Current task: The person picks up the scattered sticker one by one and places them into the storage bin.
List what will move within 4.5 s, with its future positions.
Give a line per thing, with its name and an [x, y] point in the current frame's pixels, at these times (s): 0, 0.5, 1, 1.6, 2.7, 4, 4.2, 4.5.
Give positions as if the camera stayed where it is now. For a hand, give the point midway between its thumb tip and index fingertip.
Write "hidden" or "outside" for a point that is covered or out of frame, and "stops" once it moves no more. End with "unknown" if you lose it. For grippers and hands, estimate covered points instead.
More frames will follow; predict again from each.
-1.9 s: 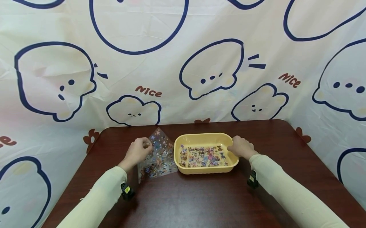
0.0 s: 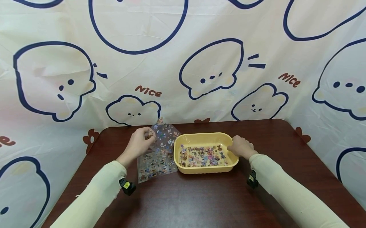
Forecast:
clear sticker sheet: [164, 137] [168, 135] [171, 136] [175, 137] [181, 140] [196, 147] [198, 149] [198, 152]
left hand: [151, 137] [155, 136] [159, 136] [163, 136] [170, 141] [187, 149] stops

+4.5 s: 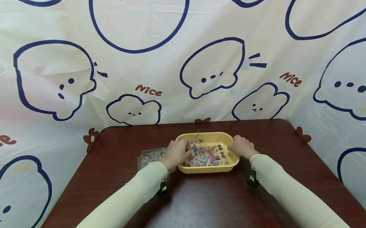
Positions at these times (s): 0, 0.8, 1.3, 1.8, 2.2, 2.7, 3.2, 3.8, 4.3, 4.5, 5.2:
left hand: [187, 150] [188, 152] [189, 149] [190, 147] [189, 145] [187, 145] [183, 142] [177, 141] [169, 140] [167, 142] [158, 151]

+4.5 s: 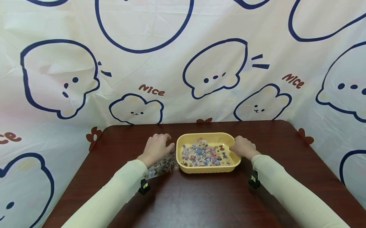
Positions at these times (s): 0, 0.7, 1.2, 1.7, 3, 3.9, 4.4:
left hand: [169, 141] [160, 150] [155, 155] [153, 157] [152, 153] [149, 153] [147, 152]

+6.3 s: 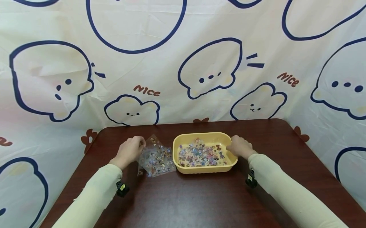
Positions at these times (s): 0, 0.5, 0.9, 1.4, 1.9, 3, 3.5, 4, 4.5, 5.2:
clear sticker sheet: [154, 155] [154, 150] [153, 146] [154, 141] [160, 135] [183, 141] [192, 147] [194, 153] stops
left hand: [142, 146] [140, 141] [139, 138] [141, 134] [147, 128] [171, 138] [179, 145] [185, 146] [185, 145] [182, 143]

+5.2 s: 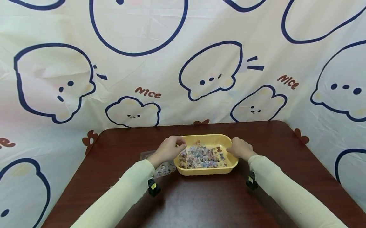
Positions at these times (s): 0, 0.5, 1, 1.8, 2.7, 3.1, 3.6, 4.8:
clear sticker sheet: [165, 168] [165, 168] [165, 168] [165, 168] [165, 168] [165, 168] [165, 168] [161, 162]
left hand: [183, 145] [178, 142] [172, 141] [165, 144] [157, 150] [154, 154] [152, 156] [151, 157]

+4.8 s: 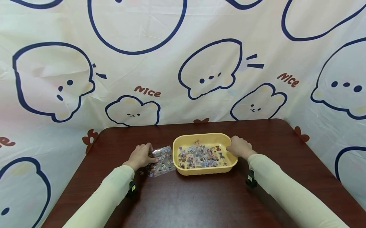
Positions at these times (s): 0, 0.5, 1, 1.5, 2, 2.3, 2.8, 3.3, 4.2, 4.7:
clear sticker sheet: [160, 161] [160, 161] [160, 160] [159, 158] [158, 156] [157, 153] [155, 151] [154, 150] [154, 143] [157, 141]
left hand: [151, 156] [151, 156] [150, 155] [149, 152] [146, 151] [145, 150] [143, 148] [142, 147] [139, 140] [140, 139]

